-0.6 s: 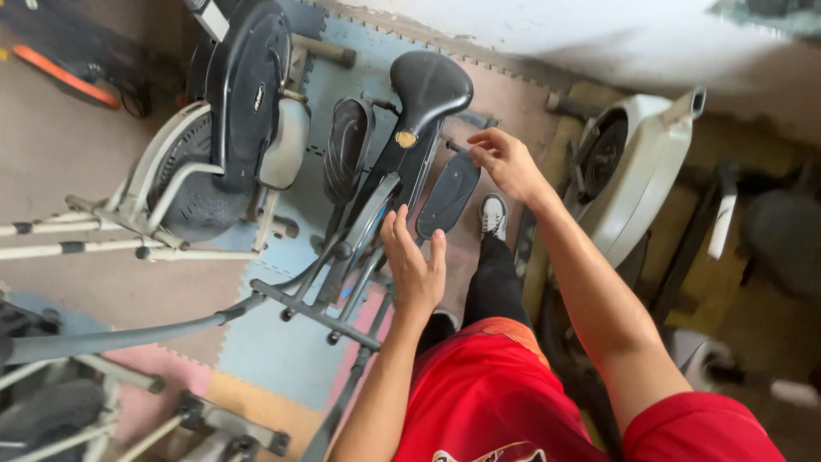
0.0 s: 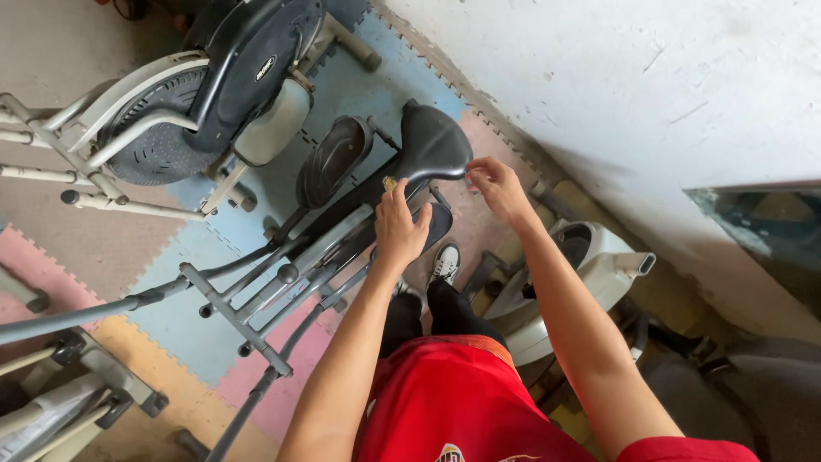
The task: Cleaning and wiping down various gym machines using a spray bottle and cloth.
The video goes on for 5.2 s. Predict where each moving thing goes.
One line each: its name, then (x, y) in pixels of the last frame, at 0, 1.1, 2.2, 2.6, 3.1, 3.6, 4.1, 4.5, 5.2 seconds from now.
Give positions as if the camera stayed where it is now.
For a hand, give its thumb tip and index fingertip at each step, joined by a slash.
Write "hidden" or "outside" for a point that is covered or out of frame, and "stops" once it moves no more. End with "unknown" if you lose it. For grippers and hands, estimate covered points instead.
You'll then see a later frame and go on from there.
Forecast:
left hand: (428, 209)/(402, 179) (419, 148)/(396, 135) (431, 162)/(401, 166) (434, 156)/(405, 161) (431, 163)/(400, 165) (410, 144)/(383, 151) (407, 167)/(391, 157) (413, 162)/(402, 155) (391, 184)/(398, 152)
right hand: (472, 175)/(469, 167) (462, 111)/(460, 111) (444, 138)/(463, 138) (445, 131)/(466, 131) (442, 137)/(462, 133) (473, 136)/(457, 148) (464, 151)/(451, 164) (457, 145)/(447, 163) (432, 125)/(432, 146)

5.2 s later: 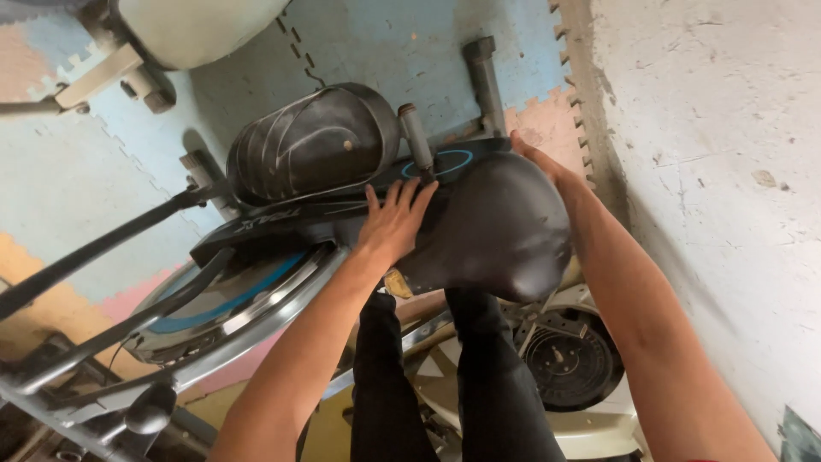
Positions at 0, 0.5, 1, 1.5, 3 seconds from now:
black elliptical exercise bike with saddle: (321, 231) (321, 231) (321, 231) (305, 236) (294, 225)
left hand: (397, 227)/(430, 179) (385, 248)/(426, 194) (342, 282)/(345, 210) (325, 287)/(325, 260) (327, 273)/(314, 235)
right hand: (509, 134)/(489, 163) (505, 217)/(480, 220) (404, 253)/(404, 242) (394, 244)/(411, 240) (401, 237)/(414, 225)

